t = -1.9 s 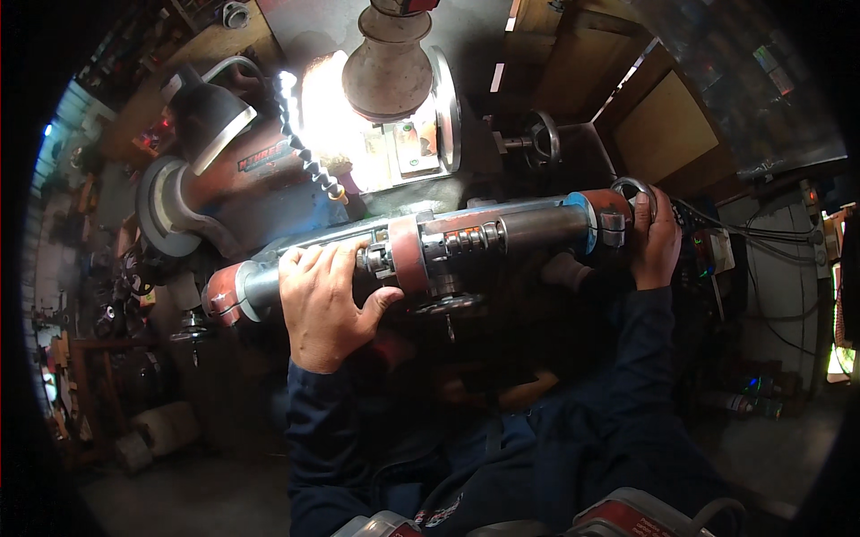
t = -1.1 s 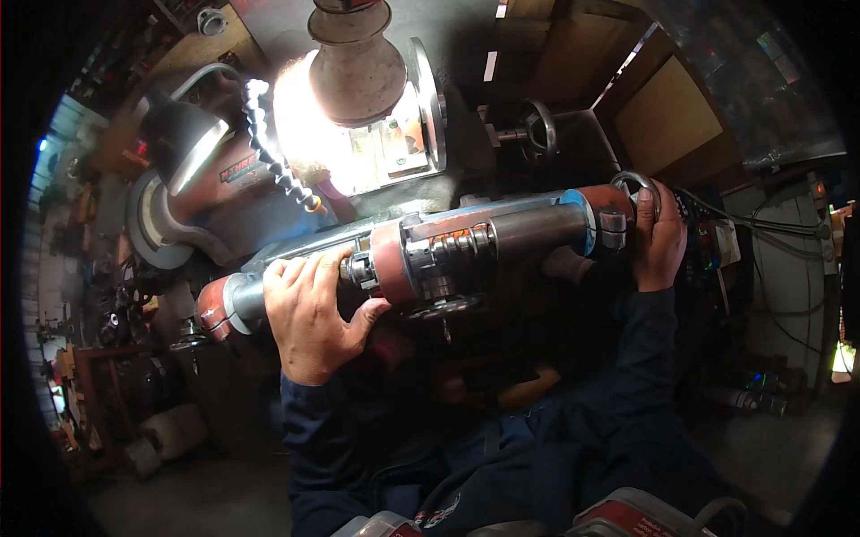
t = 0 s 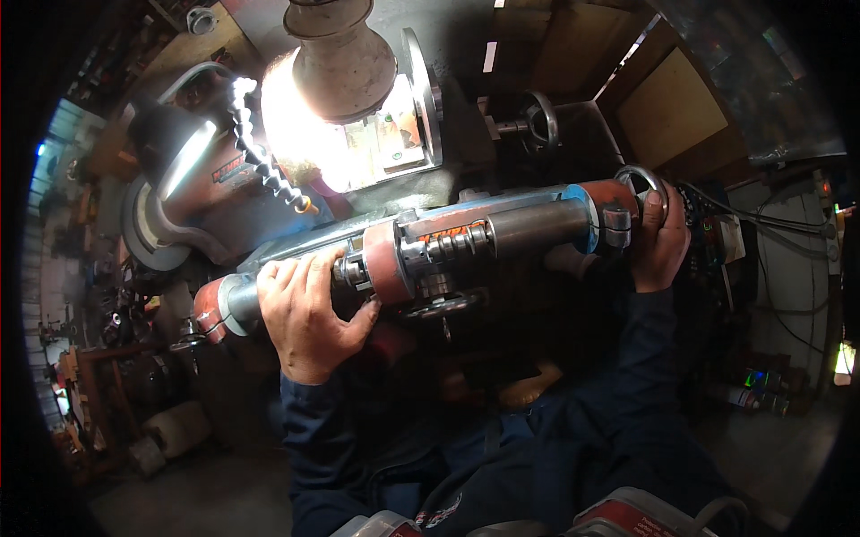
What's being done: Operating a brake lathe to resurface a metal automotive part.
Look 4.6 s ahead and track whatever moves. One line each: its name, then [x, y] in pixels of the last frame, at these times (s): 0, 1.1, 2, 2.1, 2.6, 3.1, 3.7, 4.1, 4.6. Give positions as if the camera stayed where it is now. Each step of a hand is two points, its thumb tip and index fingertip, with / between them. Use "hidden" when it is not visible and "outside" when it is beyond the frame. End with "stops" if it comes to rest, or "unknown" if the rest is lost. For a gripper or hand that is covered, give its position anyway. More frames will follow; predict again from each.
right hand: [657, 190]/[654, 178] [660, 192]/[651, 180] [611, 158]/[629, 173] [597, 161]/[623, 171] [673, 216]/[673, 185] [651, 176]/[647, 163] stops

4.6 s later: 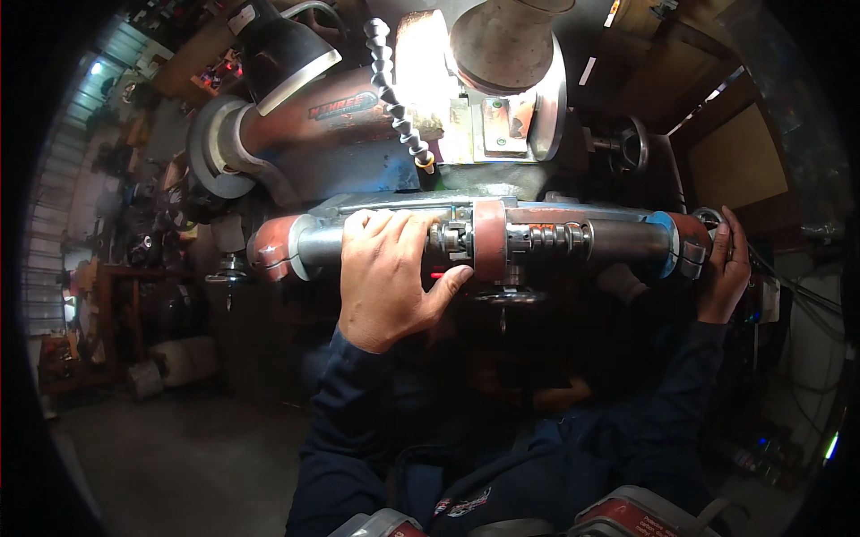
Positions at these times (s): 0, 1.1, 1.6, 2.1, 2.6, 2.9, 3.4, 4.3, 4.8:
left hand: [464, 271]/[436, 217] [466, 271]/[437, 218] [465, 273]/[440, 219] [443, 268]/[447, 214] [448, 267]/[449, 214] [446, 268]/[449, 215] [443, 271]/[448, 214] [447, 269]/[446, 213] [448, 265]/[428, 224]

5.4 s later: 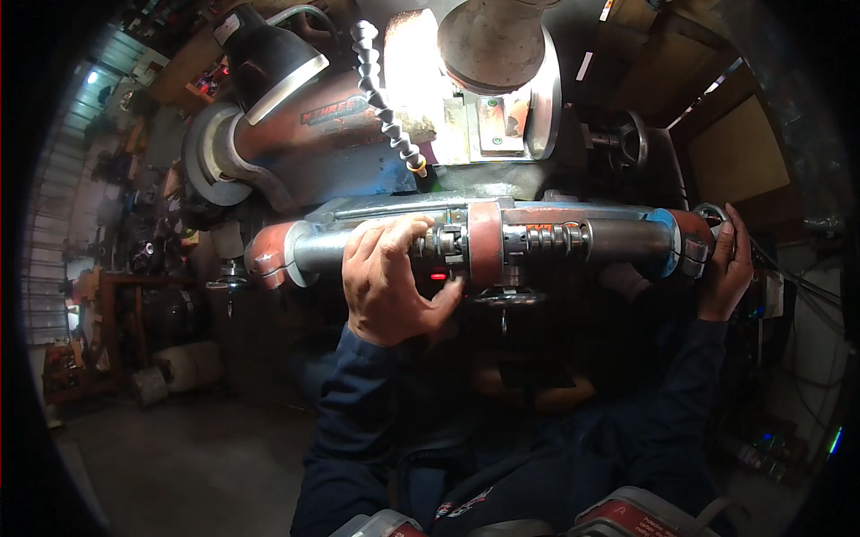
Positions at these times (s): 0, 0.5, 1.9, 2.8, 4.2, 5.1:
left hand: [454, 273]/[424, 223] [448, 265]/[414, 200] [447, 266]/[416, 202] [447, 265]/[414, 201] [448, 267]/[405, 208] [449, 267]/[407, 208]

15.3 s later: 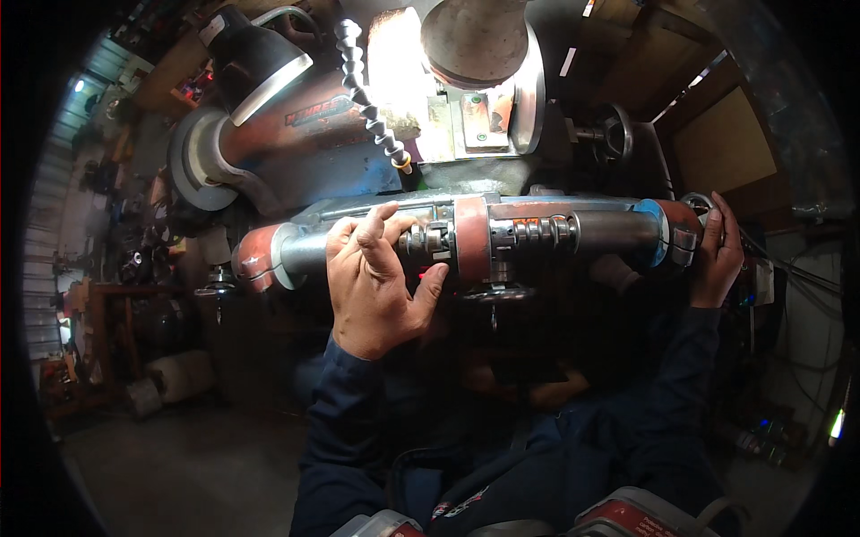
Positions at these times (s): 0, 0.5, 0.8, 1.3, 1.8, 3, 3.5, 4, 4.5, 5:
left hand: [439, 265]/[396, 205] [437, 264]/[396, 205] [499, 335]/[485, 331] [521, 358]/[517, 350] [501, 354]/[500, 341] [485, 424]/[503, 402] [492, 408]/[500, 396] [497, 402]/[500, 395] stops

